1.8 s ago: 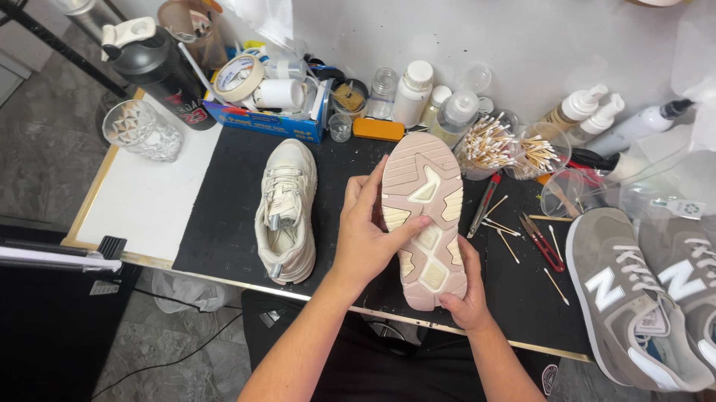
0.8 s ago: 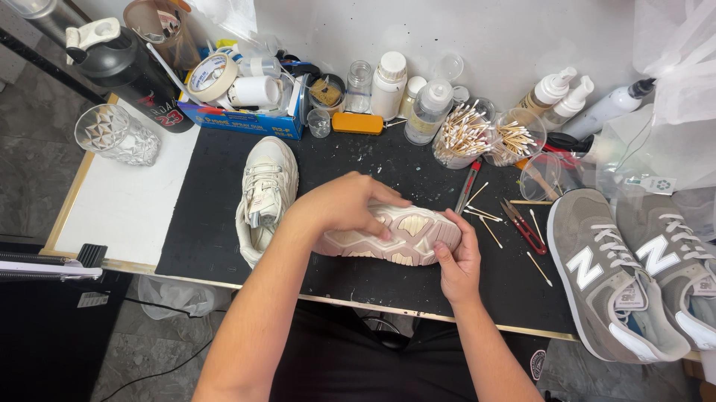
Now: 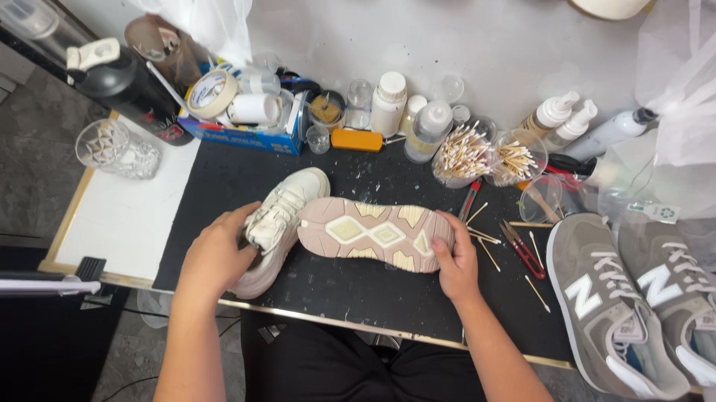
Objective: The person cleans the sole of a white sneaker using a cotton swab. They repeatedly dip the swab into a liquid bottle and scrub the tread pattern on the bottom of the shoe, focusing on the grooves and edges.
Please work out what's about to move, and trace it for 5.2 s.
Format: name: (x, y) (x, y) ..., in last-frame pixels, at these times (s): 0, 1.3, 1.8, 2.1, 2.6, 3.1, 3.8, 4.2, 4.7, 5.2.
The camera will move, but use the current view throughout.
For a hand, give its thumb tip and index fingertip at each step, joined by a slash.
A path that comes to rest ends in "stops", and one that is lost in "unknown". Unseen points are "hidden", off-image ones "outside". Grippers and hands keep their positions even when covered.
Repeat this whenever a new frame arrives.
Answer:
white sneaker with pink sole: (375, 234) (370, 229) (362, 229) (361, 230) (360, 231) (360, 230) (364, 228) (374, 212) stops
white sneaker with pink sole: (275, 227) (248, 209) stops
small bunch of cotton swabs: (483, 233) (483, 233) (471, 215) (461, 214) (463, 211) (488, 113) hidden hidden hidden hidden
wooden cotton swab: (538, 293) (538, 293) (538, 293) (538, 293) (538, 293) (538, 293) (538, 293) (538, 293) (532, 282) (527, 273)
left hand: (245, 242)/(255, 205) (319, 230)/(321, 198) (312, 231)/(314, 199) (310, 232)/(314, 198) (311, 232)/(314, 201) (309, 230)/(314, 200) (334, 239)/(346, 216) (370, 256)/(386, 183) (374, 239)/(388, 185) (372, 240)/(382, 184)
right hand: (435, 239)/(439, 217) (423, 235)/(429, 208) (482, 236)/(490, 230) (473, 218)/(479, 214) (474, 212)/(471, 206) (480, 118)/(484, 115) (451, 126)/(457, 121) (524, 178)/(525, 172) (526, 255)/(532, 248) (524, 222)/(528, 226)

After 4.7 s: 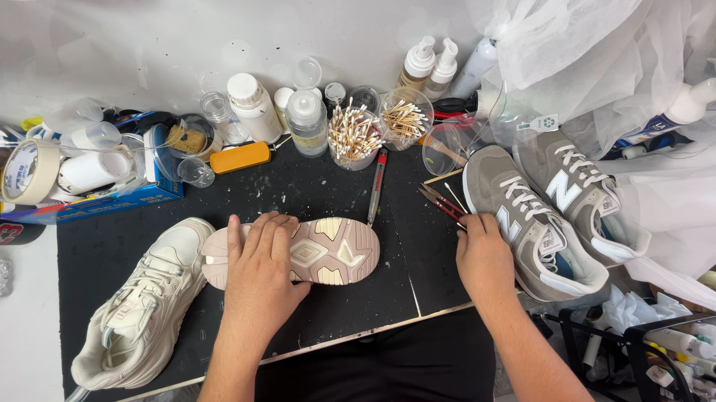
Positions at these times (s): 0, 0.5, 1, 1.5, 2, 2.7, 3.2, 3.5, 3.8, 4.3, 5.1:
white sneaker with pink sole: (292, 252) (288, 253) (289, 251) (290, 254) (286, 257) (286, 255) (284, 257) (282, 261) (273, 275) (273, 277) (268, 278)
wooden cotton swab: (467, 241) (465, 239) (463, 236) (406, 167) (356, 115) hidden hidden hidden hidden hidden hidden
clear tub partly filled with cotton swabs: (404, 117) (404, 117) (404, 117) (404, 117) (404, 117) (395, 119) (400, 173) (389, 176) (361, 184) stops
red and grey utility knife: (377, 186) (377, 186) (377, 186) (377, 186) (377, 186) (377, 186) (377, 186) (377, 186) (377, 186) (366, 169) (273, 188)
left hand: (303, 282)/(294, 222) (301, 283)/(288, 222) (307, 282)/(291, 222) (305, 284)/(289, 221) (299, 287)/(285, 222) (300, 286)/(285, 219) (302, 289)/(284, 222) (289, 290)/(276, 232) (281, 302)/(270, 245) (285, 301)/(269, 248) (294, 305)/(242, 237)
right hand: (462, 233)/(465, 223) (451, 196)/(456, 198) (471, 241)/(471, 236) (410, 186)/(404, 158) (360, 123)/(360, 113) (392, 145)/(417, 84) (427, 199)/(407, 143) (427, 190)/(387, 143) (385, 208)/(368, 197) (353, 209)/(350, 208) (312, 193)/(310, 183)

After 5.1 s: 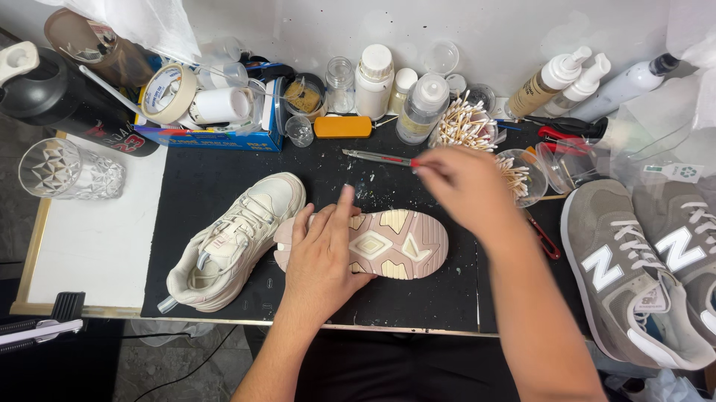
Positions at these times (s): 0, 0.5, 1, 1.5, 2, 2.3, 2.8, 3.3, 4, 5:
wooden cotton swab: hidden hidden (500, 174) (532, 173) (475, 82) (457, 73) (462, 74) stops
left hand: (374, 276)/(353, 197) (374, 277)/(326, 194) (370, 279)/(323, 195) (369, 282)/(372, 201) stops
right hand: (423, 173)/(424, 163) (503, 196)/(504, 177) (509, 184)/(501, 170) (548, 175)/(533, 155) (477, 92)/(474, 91) (437, 90)/(444, 73) (436, 95)/(437, 74) (432, 96)/(435, 80) stops

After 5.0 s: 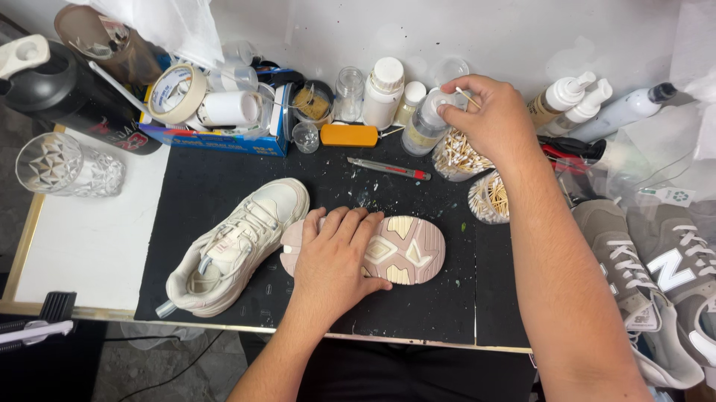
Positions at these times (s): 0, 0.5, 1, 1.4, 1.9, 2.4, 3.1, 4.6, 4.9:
wooden cotton swab: (468, 97) (464, 101) (466, 108) (478, 92) (477, 98) (490, 160) (450, 225) (442, 240) (442, 229)
right hand: (440, 115)/(446, 98) (439, 117)/(445, 99) (439, 117)/(445, 99) (480, 96)/(482, 98) (482, 93)/(492, 96) (490, 158)/(499, 158) (443, 227)/(447, 221) (433, 235)/(437, 236) (431, 226)/(436, 228)

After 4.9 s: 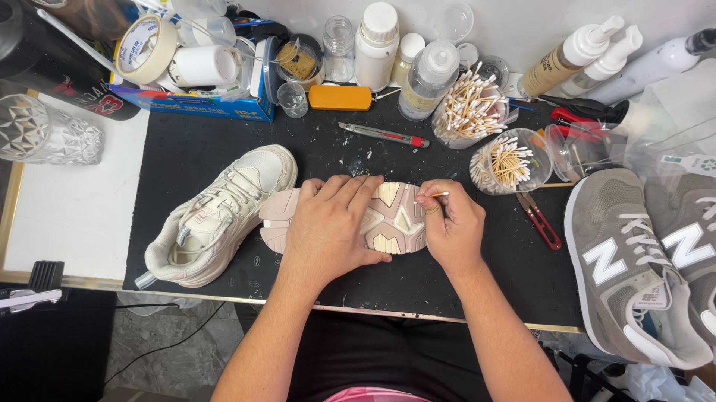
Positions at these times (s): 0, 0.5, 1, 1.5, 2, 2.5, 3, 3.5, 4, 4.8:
wooden cotton swab: (433, 195) (432, 203) (431, 207) (482, 48) (464, 155) (438, 192) (440, 190) (442, 189) (436, 187) (441, 200)
right hand: (422, 193)/(427, 194) (423, 200)/(427, 201) (422, 207)/(428, 205) (467, 45)/(477, 45) (455, 156)/(464, 152) (424, 192)/(435, 190) (426, 190)/(436, 189) (429, 188)/(441, 188) (425, 187)/(438, 189) (428, 200)/(440, 199)

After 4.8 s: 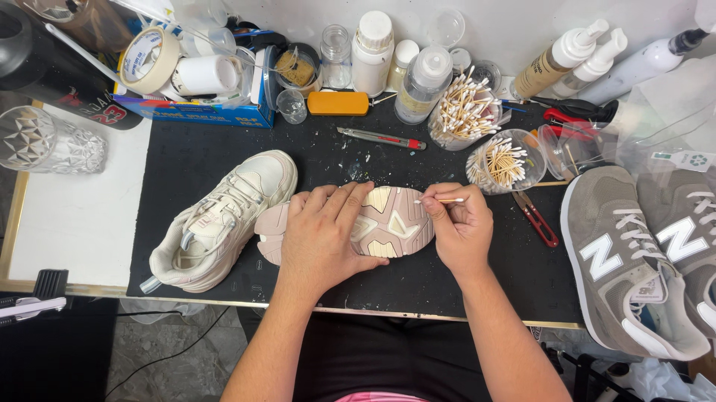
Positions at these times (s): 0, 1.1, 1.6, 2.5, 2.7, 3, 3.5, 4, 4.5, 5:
wooden cotton swab: (441, 201) (446, 209) (490, 99) (455, 204) (451, 202) (451, 208) (451, 217) (454, 220) (448, 229) (444, 221)
right hand: (428, 201)/(440, 199) (434, 208)/(445, 206) (473, 94)/(484, 94) (442, 204)/(452, 203) (440, 202)/(450, 205) (440, 207)/(450, 208) (439, 214)/(449, 213) (441, 217)/(452, 218) (437, 224)/(446, 226) (443, 223)/(447, 218)

